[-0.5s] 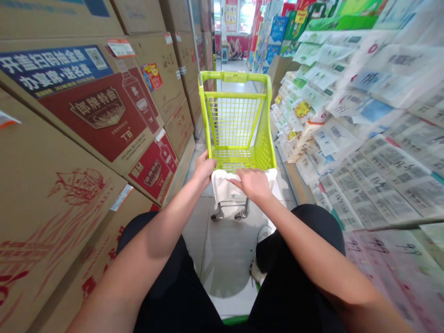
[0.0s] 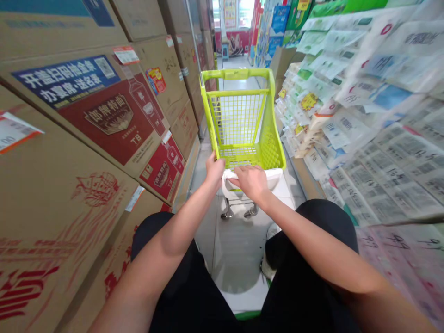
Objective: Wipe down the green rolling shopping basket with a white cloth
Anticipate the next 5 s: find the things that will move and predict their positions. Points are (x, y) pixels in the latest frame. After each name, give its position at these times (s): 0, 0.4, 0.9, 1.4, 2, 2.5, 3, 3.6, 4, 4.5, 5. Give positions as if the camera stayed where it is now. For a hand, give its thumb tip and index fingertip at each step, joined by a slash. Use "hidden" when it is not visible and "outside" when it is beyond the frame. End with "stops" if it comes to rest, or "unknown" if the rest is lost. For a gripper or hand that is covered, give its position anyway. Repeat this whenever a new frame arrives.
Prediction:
white cloth: (250, 179) (246, 175) (253, 177) (256, 175) (250, 174) (253, 182) (252, 184) (251, 178) (247, 179) (250, 177) (273, 185)
left hand: (226, 161)/(225, 152) (216, 158)/(217, 146) (229, 161)/(230, 149) unknown
right hand: (230, 178)/(239, 177) (238, 174)/(249, 172) (239, 174)/(249, 173) (240, 174)/(248, 174) (241, 174)/(248, 173) (241, 179)/(243, 178) (237, 184)/(240, 183) (241, 181)/(243, 178) (238, 179)/(239, 177) (239, 178)/(241, 176) (262, 187)/(266, 188)

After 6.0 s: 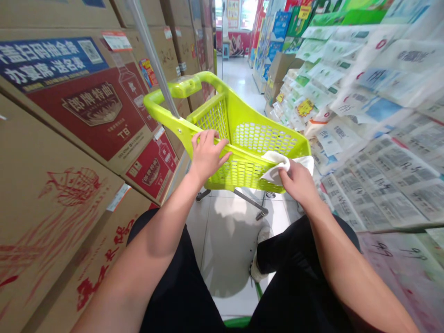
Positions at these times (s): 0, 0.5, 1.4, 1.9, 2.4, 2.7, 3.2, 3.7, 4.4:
white cloth: (285, 167) (295, 169) (285, 164) (288, 167) (284, 167) (279, 172) (276, 172) (279, 166) (264, 167)
left hand: (230, 154)/(229, 145) (236, 167)/(241, 153) (265, 155)/(265, 162) (271, 159)/(268, 162) (263, 144)/(263, 151) (249, 145)/(251, 140) (199, 137)/(202, 139) (190, 131)/(169, 110) (192, 133)/(185, 135)
right hand: (280, 169)/(279, 167) (266, 169)/(276, 151) (270, 165)/(270, 152) (270, 166)/(267, 158) (269, 167)/(265, 160) (268, 167)/(266, 157) (285, 158)/(286, 163) (258, 158)/(259, 155) (244, 161)/(246, 152)

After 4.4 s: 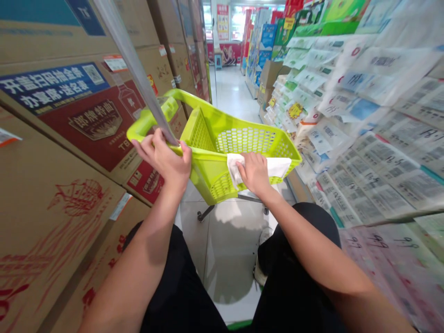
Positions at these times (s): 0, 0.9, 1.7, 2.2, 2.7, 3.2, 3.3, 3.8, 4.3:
green rolling shopping basket: (223, 150) (221, 150) (228, 148) (224, 149) (228, 149) (220, 147) (220, 148) (211, 149) (217, 149)
white cloth: (257, 168) (247, 170) (238, 163) (264, 166) (251, 165) (269, 166) (269, 167) (251, 163) (244, 163)
left hand: (188, 141)/(181, 144) (174, 136)/(166, 136) (198, 143)/(187, 133) (183, 141)/(171, 132) (194, 142)/(186, 136) (175, 136)/(162, 129) (175, 138)/(165, 132) (175, 142)/(161, 131) (178, 141)/(166, 131)
right hand: (238, 164)/(240, 156) (246, 163)/(249, 162) (234, 159)/(239, 149) (266, 156)/(267, 158) (232, 154)/(235, 157) (253, 159)/(260, 158) (252, 159)/(259, 158) (235, 157)/(236, 158) (230, 157)/(233, 157)

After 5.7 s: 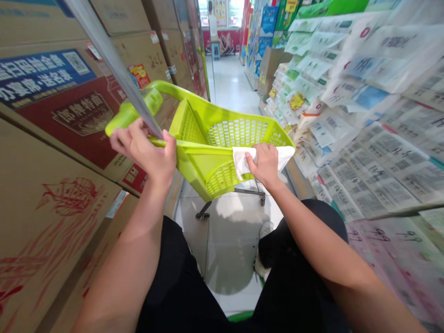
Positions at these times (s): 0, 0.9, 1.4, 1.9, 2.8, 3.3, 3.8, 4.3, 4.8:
green rolling shopping basket: (213, 142) (213, 143) (217, 140) (213, 143) (215, 143) (217, 140) (217, 144) (216, 144) (221, 147)
white cloth: (260, 160) (264, 160) (220, 156) (262, 159) (256, 159) (251, 155) (231, 159) (260, 164) (237, 165)
left hand: (169, 136)/(154, 124) (164, 134)/(148, 122) (179, 132)/(167, 122) (171, 135)/(155, 121) (173, 136)/(158, 125) (176, 131)/(161, 119) (180, 136)/(165, 124) (163, 130)/(148, 119) (173, 140)/(156, 127)
right hand: (247, 154)/(252, 151) (253, 156)/(258, 145) (206, 167)/(216, 140) (243, 160)/(253, 145) (235, 163)/(244, 146) (241, 154)/(246, 143) (213, 164)/(222, 144) (247, 163)/(251, 150) (222, 169)/(225, 151)

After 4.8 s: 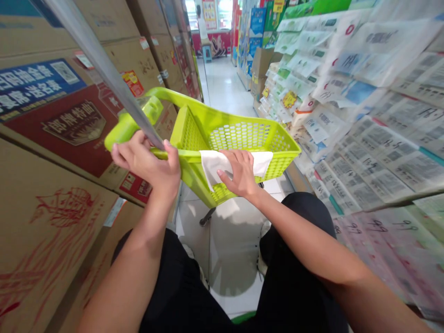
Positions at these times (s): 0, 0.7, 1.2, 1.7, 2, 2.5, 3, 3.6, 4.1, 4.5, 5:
white cloth: (232, 166) (232, 166) (255, 164) (228, 159) (249, 158) (253, 160) (258, 159) (254, 161) (251, 158) (269, 160) (227, 163)
left hand: (167, 144)/(149, 132) (162, 142)/(148, 132) (157, 134)/(142, 123) (185, 141)/(176, 127) (170, 137)/(153, 124) (177, 142)/(161, 125) (164, 135)/(150, 123) (173, 144)/(156, 131) (166, 137)/(151, 126) (164, 140)/(145, 127) (167, 146)/(150, 133)
right hand: (218, 171)/(221, 153) (228, 174)/(224, 153) (246, 164)/(244, 153) (216, 161)/(216, 145) (243, 156)/(242, 147) (233, 153)/(237, 152) (237, 155)/(244, 154) (232, 156)/(238, 155) (232, 155)/(239, 153) (253, 156)/(262, 156) (208, 161)/(220, 160)

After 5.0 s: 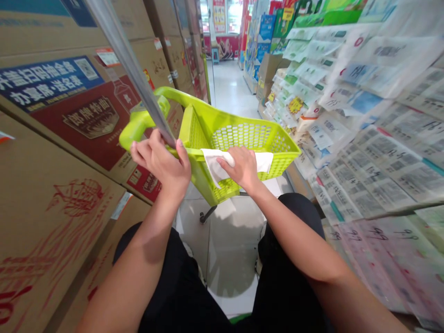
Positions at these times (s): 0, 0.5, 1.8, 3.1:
white cloth: (234, 164) (270, 164) (228, 160) (262, 155)
left hand: (181, 144)/(166, 131) (176, 139)/(159, 125) (189, 140)/(173, 128) (188, 142)/(176, 126)
right hand: (217, 160)/(227, 160) (261, 155)/(263, 156) (221, 168)/(219, 144) (251, 156)/(256, 142)

